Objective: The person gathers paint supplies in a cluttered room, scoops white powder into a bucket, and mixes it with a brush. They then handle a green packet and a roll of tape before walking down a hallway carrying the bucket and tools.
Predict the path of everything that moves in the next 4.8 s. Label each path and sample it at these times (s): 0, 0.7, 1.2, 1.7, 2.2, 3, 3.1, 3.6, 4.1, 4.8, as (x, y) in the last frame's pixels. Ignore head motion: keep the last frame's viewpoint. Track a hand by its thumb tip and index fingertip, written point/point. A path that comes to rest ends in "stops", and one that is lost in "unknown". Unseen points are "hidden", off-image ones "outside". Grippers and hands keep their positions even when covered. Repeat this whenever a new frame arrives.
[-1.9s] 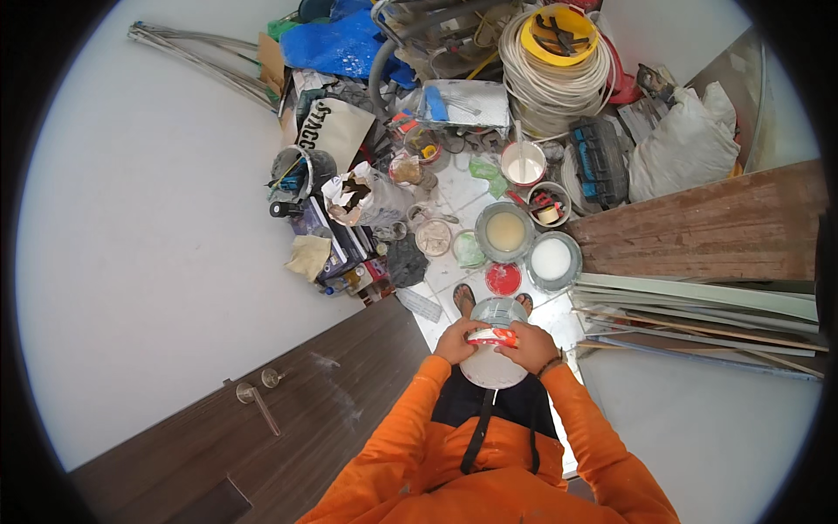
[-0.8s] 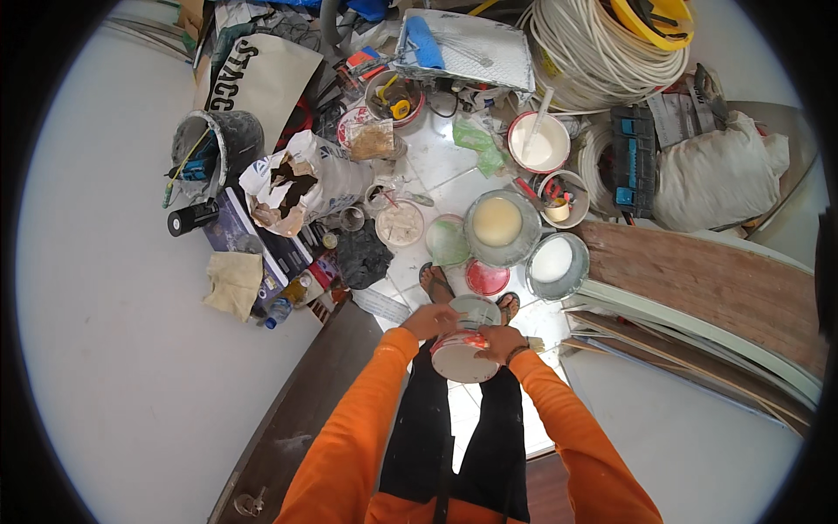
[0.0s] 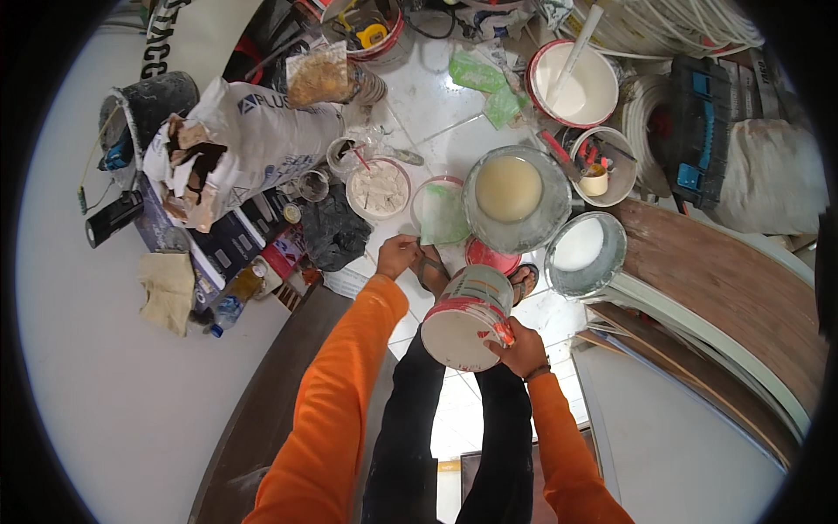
red and white paint bucket: (469, 322) (488, 332) (494, 368) (529, 397) (569, 423) (606, 417) (608, 421) (614, 422) (604, 422) (585, 423)
paintbrush with orange handle: (505, 334) (520, 349) (532, 373) (570, 390) (614, 410) (642, 429) (640, 433) (639, 433) (626, 430) (580, 445)
wide green plastic scraper: (444, 214) (451, 243) (417, 281) (400, 340) (293, 498) hidden hidden hidden hidden hidden
left hand: (414, 246)/(413, 236) (432, 232)/(428, 220) (389, 259)/(399, 274) (366, 321)/(377, 319) (260, 441)/(270, 435) unknown
right hand: (487, 344)/(503, 329) (507, 358)/(522, 344) (517, 378)/(532, 362) (546, 390)/(562, 374) (580, 400)/(603, 378) (605, 399)/(623, 381) (605, 402)/(622, 384) (605, 404)/(620, 389) (593, 409)/(609, 395) (560, 419)/(556, 419)

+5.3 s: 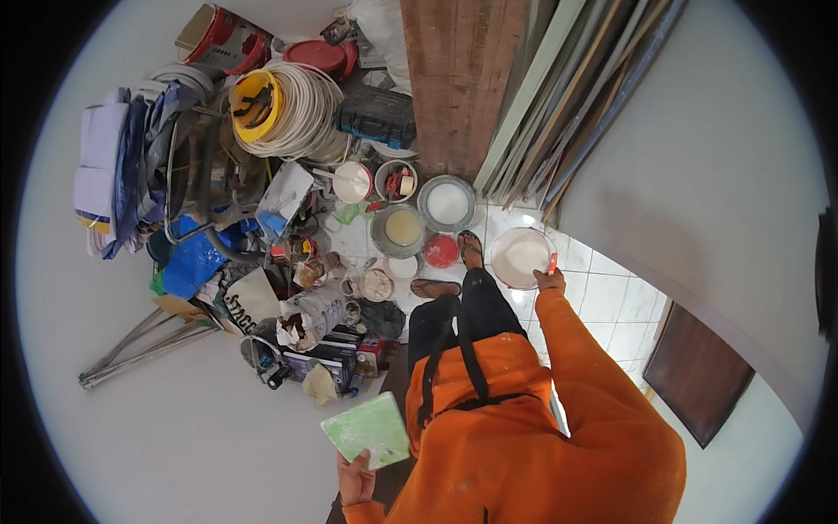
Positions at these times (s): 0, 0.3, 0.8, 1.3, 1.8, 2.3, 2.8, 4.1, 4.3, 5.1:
red and white paint bucket: (521, 257) (511, 247) (506, 235) (496, 232) stops
paintbrush with orange handle: (553, 265) (546, 256) (534, 248) (529, 247) (538, 219) (538, 227) (504, 235) stops
wide green plastic scraper: (368, 431) (375, 409) (416, 386) (409, 372) (419, 370) (437, 376) (462, 368) (473, 360) (475, 364) (467, 366)
left hand: (363, 450)/(353, 433) (370, 424)/(373, 418) (409, 395)/(408, 394) (403, 380)/(404, 380) (416, 379)/(413, 378) (431, 388)/(429, 384) (451, 380)/(455, 374) (465, 370)/(476, 363) (465, 372)/(478, 365) (458, 376)/(468, 368)
right hand: (533, 271)/(546, 273) (527, 263)/(540, 264) (517, 249)/(526, 252) (520, 238)/(534, 236) (525, 220)/(539, 223) (528, 220)/(549, 210) (450, 246)/(448, 237) (309, 246)/(313, 242) (314, 252)/(320, 243) (319, 258)/(326, 255)

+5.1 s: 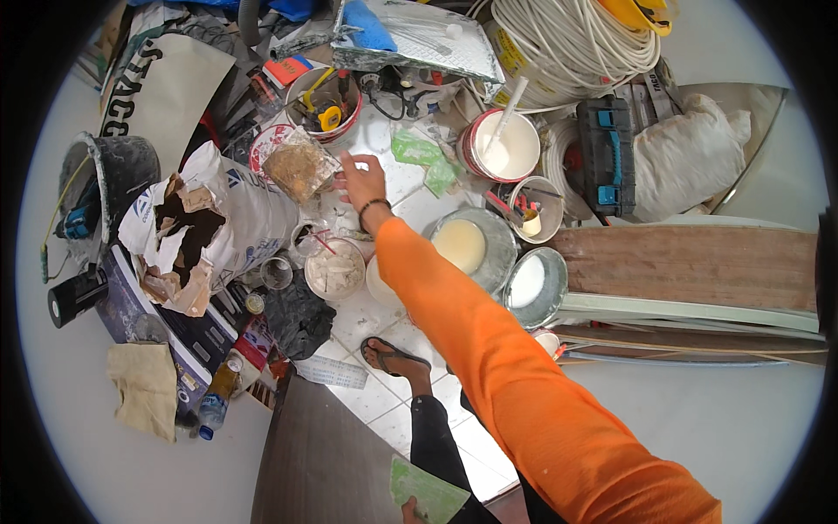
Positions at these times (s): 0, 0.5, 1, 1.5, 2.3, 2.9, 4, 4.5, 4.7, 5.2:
wide green plastic scraper: (426, 491) (396, 460) (377, 449) (427, 365) (439, 330) (436, 330) (446, 329) (434, 330) (419, 333) (410, 340)
small metal putty knife: hidden hidden hidden (458, 356) (454, 327) (428, 330) (423, 324) (441, 320) (442, 336) (434, 318)
left hand: (410, 499)/(419, 490) (396, 479)/(386, 476) (376, 464)/(374, 457) (428, 375)/(422, 370) (440, 340)/(437, 336) (430, 338)/(428, 337) (442, 348)/(442, 347) (435, 344)/(433, 342) (421, 345)/(420, 344) (415, 353)/(410, 356)
right hand: (342, 156)/(347, 164) (432, 161)/(437, 141) (427, 154)/(436, 136) (465, 373)/(458, 358) (451, 332)/(454, 316) (425, 339)/(424, 326) (422, 337)/(424, 323) (440, 334)/(441, 321) (442, 341)/(443, 328) (431, 328)/(433, 313)

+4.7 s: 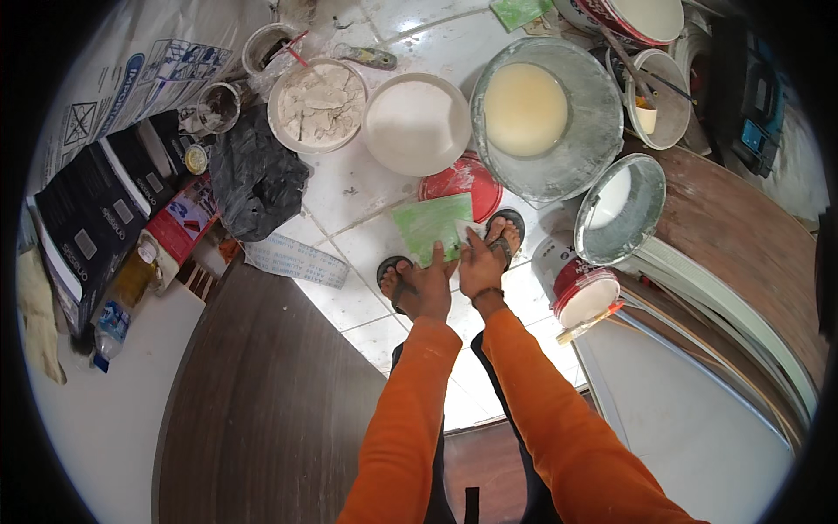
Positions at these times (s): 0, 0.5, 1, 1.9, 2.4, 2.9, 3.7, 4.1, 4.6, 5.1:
wide green plastic scraper: (433, 225) (420, 232) (421, 235) (443, 234) (435, 219) (438, 219) (429, 206) (440, 204) stops
small metal putty knife: (467, 237) (462, 208) (457, 215) (481, 200) (466, 216) (461, 220) (477, 229) (472, 225) (464, 237) (465, 233)
left hand: (433, 243)/(432, 241) (422, 251)/(415, 253) (422, 258)/(418, 255) (417, 248)/(425, 239) (434, 234)/(432, 226) (431, 232)/(431, 228) (417, 214)/(396, 201) (430, 229)/(407, 178) (433, 224)/(422, 177) (437, 226)/(427, 178)
right hand: (466, 246)/(471, 226) (453, 222)/(461, 201) (449, 233)/(456, 217) (470, 223)/(475, 197) (458, 226)/(465, 206) (453, 233)/(461, 212) (479, 254)/(475, 224) (470, 249)/(469, 221) (463, 256)/(475, 225) (464, 252)/(477, 222)

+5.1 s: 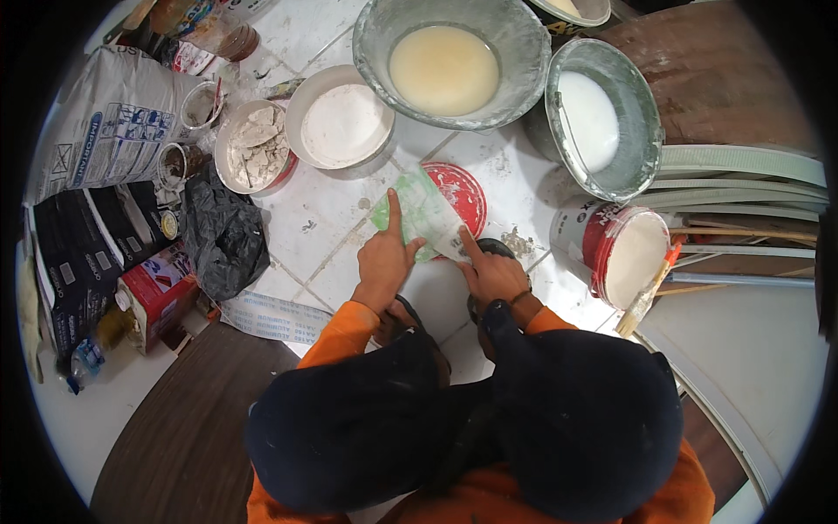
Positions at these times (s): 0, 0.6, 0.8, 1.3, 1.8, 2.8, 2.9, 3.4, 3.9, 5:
small metal putty knife: (457, 244) (457, 239) (443, 211) (450, 221) (461, 251) (470, 257) (469, 257) (459, 245) (459, 244) (420, 181)
right hand: (464, 266)/(467, 227) (465, 261)/(468, 221) (456, 246)/(459, 201) (455, 245)/(459, 204) (464, 265)/(466, 222) (478, 281)/(481, 242) (476, 280)/(480, 240) (474, 278)/(476, 239) (461, 254)/(461, 212) (432, 210)/(432, 172)

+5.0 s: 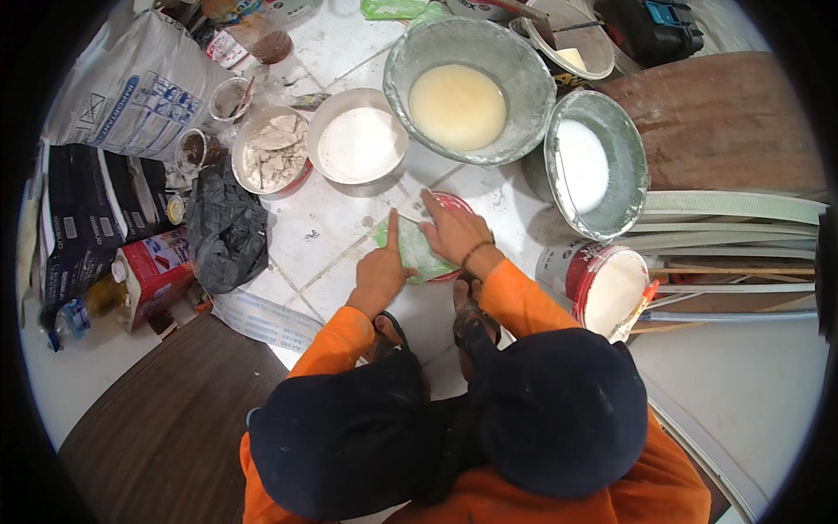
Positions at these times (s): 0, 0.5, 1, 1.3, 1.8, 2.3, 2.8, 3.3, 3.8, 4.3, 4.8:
wide green plastic scraper: (416, 245) (414, 245) (413, 239) (412, 240) (419, 241) (420, 244) (418, 236) (419, 237) (417, 235) (410, 236) (370, 254)
small metal putty knife: (422, 207) (418, 216) (419, 223) (417, 217) (432, 210) (422, 212) (444, 241) (462, 275) (445, 251) (459, 192) (397, 259)
left hand: (411, 275)/(388, 210) (410, 276)/(384, 212) (414, 273)/(385, 210) (414, 273)/(386, 210) (412, 273)/(387, 209) (413, 272)/(387, 209) (414, 273)/(387, 210) (412, 273)/(386, 209) (411, 272)/(384, 209) (409, 266)/(364, 221) (375, 277)/(382, 255)
right hand: (430, 235)/(433, 201) (427, 237)/(430, 208) (429, 240)/(430, 206) (430, 240)/(428, 206) (444, 226)/(427, 195) (431, 226)/(417, 192) (453, 259)/(449, 223) (468, 296)/(469, 258) (453, 276)/(452, 239) (457, 211)/(460, 185) (412, 280)/(400, 242)

